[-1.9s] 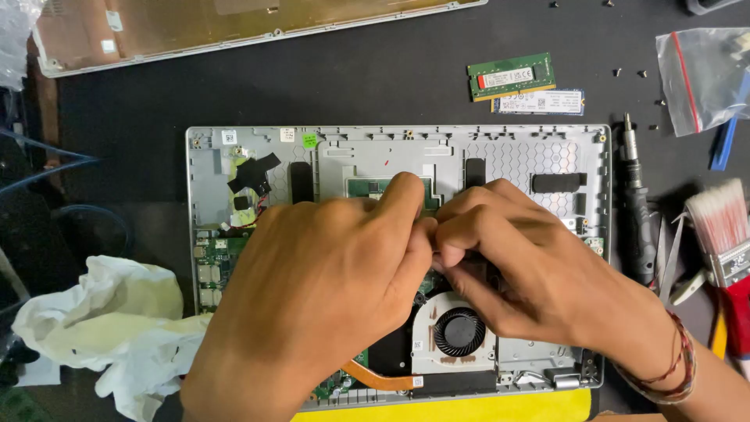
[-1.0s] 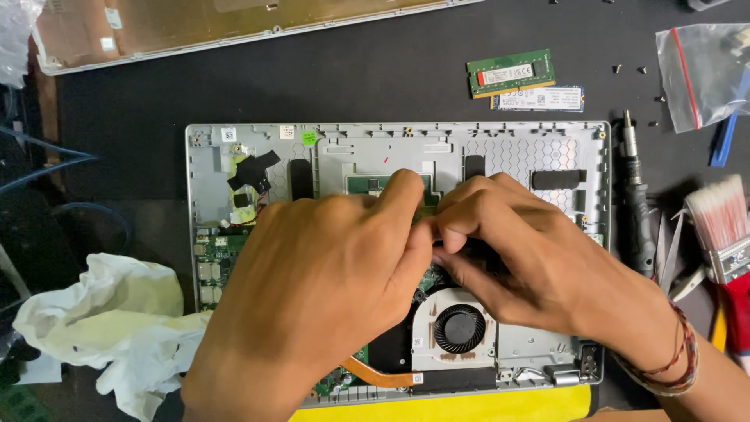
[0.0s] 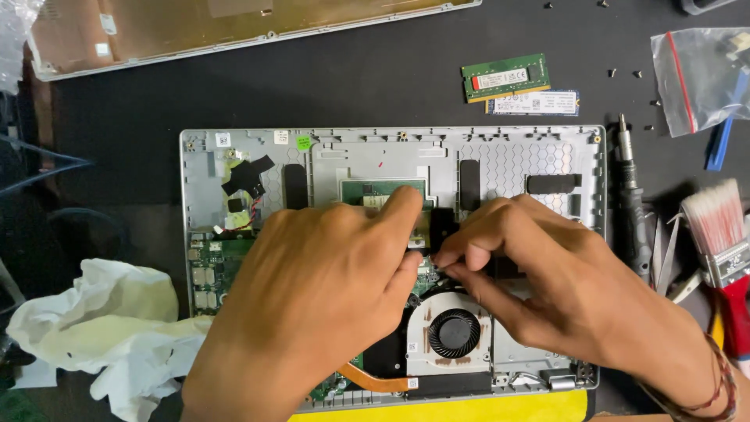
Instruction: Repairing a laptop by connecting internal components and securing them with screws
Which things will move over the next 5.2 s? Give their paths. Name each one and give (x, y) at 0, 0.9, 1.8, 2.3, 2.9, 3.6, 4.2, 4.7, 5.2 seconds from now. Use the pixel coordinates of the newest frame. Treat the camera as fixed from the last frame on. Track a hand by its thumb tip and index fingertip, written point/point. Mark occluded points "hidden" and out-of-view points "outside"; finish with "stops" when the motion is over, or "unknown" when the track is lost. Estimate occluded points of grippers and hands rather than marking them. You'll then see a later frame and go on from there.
left hand: (407, 253)/(386, 241) (409, 263)/(393, 239) (402, 262)/(393, 268) (408, 309)/(373, 317) (366, 329)/(366, 325) (401, 316)/(356, 336) (406, 316)/(371, 323) (423, 294)/(393, 322) (415, 283)/(377, 306)
right hand: (460, 274)/(481, 265) (444, 290)/(460, 279) (485, 341)/(473, 318) (490, 335)/(470, 316) (478, 331)/(468, 317) (486, 354)/(469, 337) (482, 313)/(467, 289) (466, 312)/(451, 289) (461, 297)/(445, 272)

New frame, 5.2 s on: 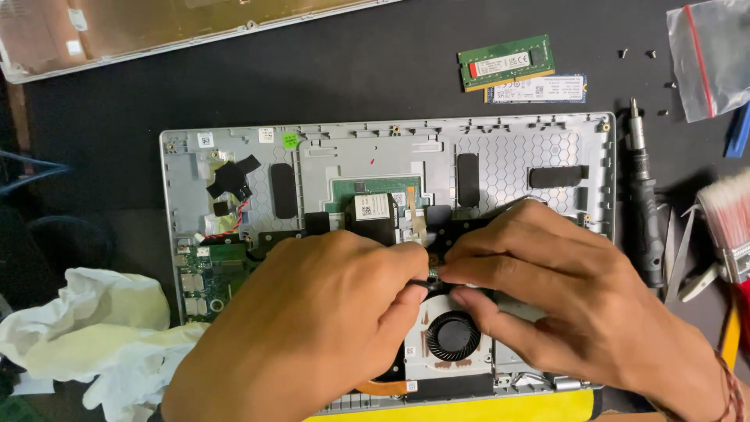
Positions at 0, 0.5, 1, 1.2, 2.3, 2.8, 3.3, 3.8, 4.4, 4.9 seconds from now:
silver laptop cooling fan with cable: (451, 336) (451, 336) (451, 336) (451, 336) (454, 350) (456, 348) (456, 349) (477, 366) (514, 393) (518, 386)
left hand: (413, 282)/(373, 308) (412, 276)/(383, 288) (413, 278)/(376, 311) (419, 283)/(384, 309) (396, 309)/(399, 333) (414, 306)/(418, 315) (422, 320)/(425, 313) (440, 361)/(448, 345) (422, 330)/(436, 328) (427, 330)/(431, 327)
right hand: (460, 300)/(443, 272) (453, 303)/(445, 276) (451, 316)/(453, 285) (461, 322)/(452, 291) (466, 344)/(477, 312) (472, 360)/(477, 310) (471, 357)/(494, 318) (503, 374)/(504, 351) (519, 373)/(497, 342) (528, 367)/(505, 337)

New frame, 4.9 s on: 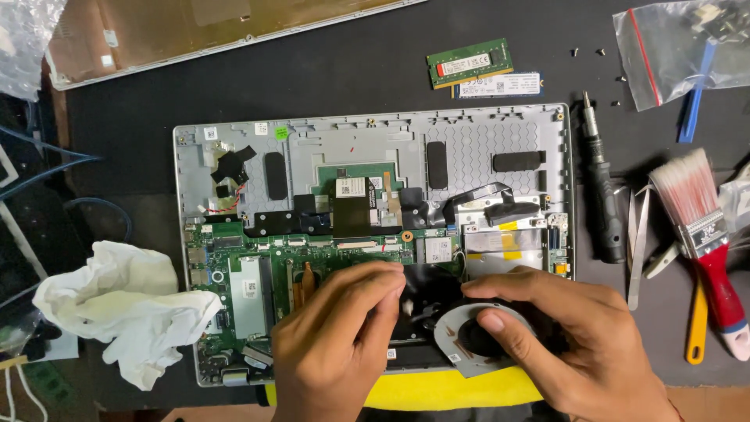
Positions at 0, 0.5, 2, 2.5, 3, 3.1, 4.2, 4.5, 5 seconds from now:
silver laptop cooling fan with cable: (482, 336) (492, 331) (480, 358) (472, 353) (472, 342) stops
left hand: (394, 280)/(397, 276) (397, 331)/(411, 332) (404, 289)/(403, 296) (407, 281)/(400, 298) (401, 274)/(391, 277) (400, 273)/(398, 277) (410, 269)/(387, 303) (409, 268)/(397, 298) (411, 273)/(395, 295)
right hand: (487, 315)/(470, 292) (505, 308)/(490, 291) (474, 334)/(451, 312) (466, 332)/(446, 311) (467, 324)/(444, 304) (468, 325)/(446, 304) (468, 320)/(448, 307) stops

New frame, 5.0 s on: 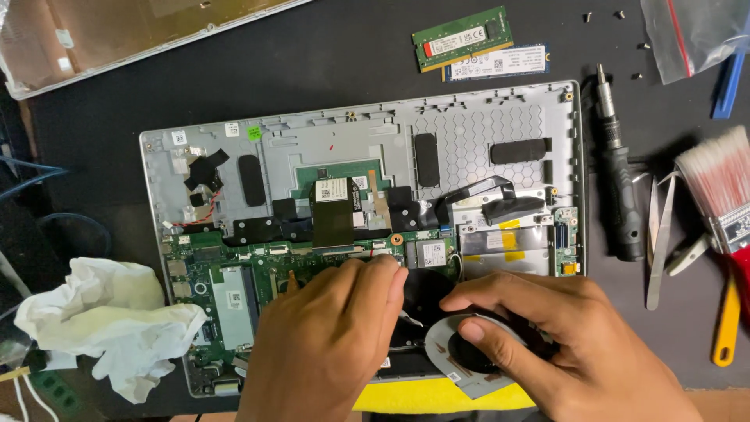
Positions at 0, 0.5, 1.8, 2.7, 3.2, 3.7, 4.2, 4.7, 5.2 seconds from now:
silver laptop cooling fan with cable: (472, 352) (474, 352) (473, 349) (469, 332) stops
left hand: (400, 275)/(382, 301) (392, 283)/(375, 307) (400, 280)/(377, 302) (388, 268)/(369, 293) (383, 262)/(361, 286) (382, 259)/(361, 278) (374, 262)/(375, 260) (376, 262)/(367, 277) (385, 269)/(361, 308)
right hand: (466, 326)/(443, 311) (466, 324)/(446, 313) (466, 320)/(442, 307) (465, 312)/(450, 275) (402, 271)/(402, 235) (399, 262)/(402, 232) (400, 252)/(408, 233) (396, 253)/(405, 239) (403, 257)/(410, 246)

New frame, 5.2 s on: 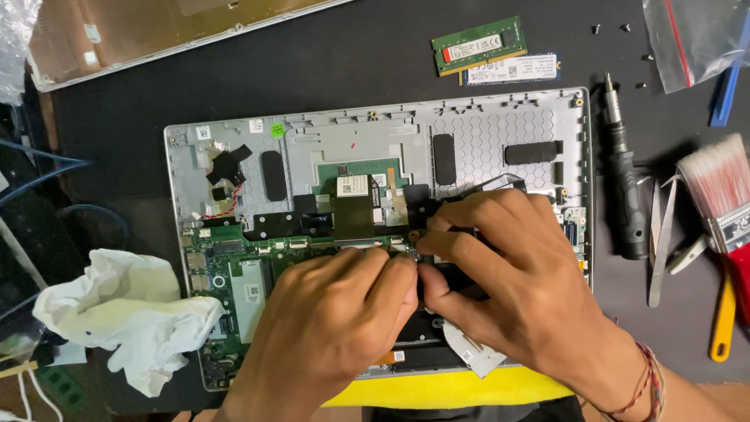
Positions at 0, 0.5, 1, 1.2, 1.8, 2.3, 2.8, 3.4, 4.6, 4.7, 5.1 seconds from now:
left hand: (404, 270)/(382, 307) (407, 263)/(392, 291) (399, 259)/(404, 266) (396, 256)/(406, 268) (400, 270)/(393, 297) (393, 265)/(396, 280) (394, 265)/(394, 273) (391, 257)/(399, 259) (398, 258)/(378, 292) (399, 261)/(379, 290) (397, 273)/(382, 289)

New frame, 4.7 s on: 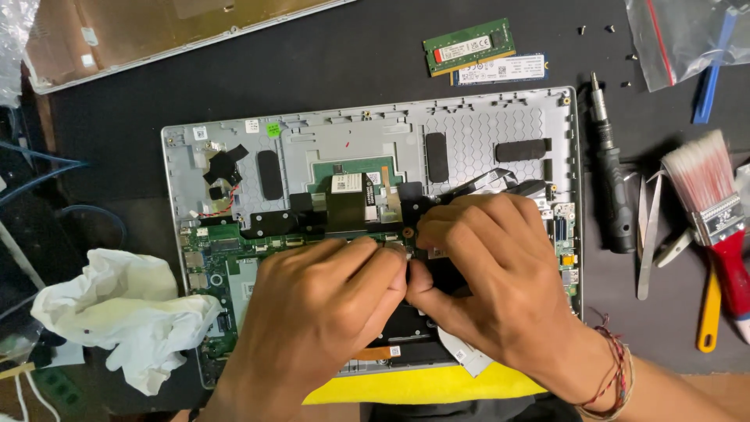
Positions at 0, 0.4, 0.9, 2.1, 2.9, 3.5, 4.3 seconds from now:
left hand: (394, 258)/(374, 287) (392, 269)/(378, 285) (383, 257)/(369, 292) (387, 261)/(381, 281) (384, 260)/(376, 288) (385, 259)/(386, 282) (393, 262)/(397, 246)
right hand: (414, 253)/(430, 247) (418, 243)/(424, 250) (414, 245)/(420, 251) (409, 259)/(420, 259) (409, 250)/(417, 257) (417, 250)/(420, 252) (416, 251)/(422, 246)

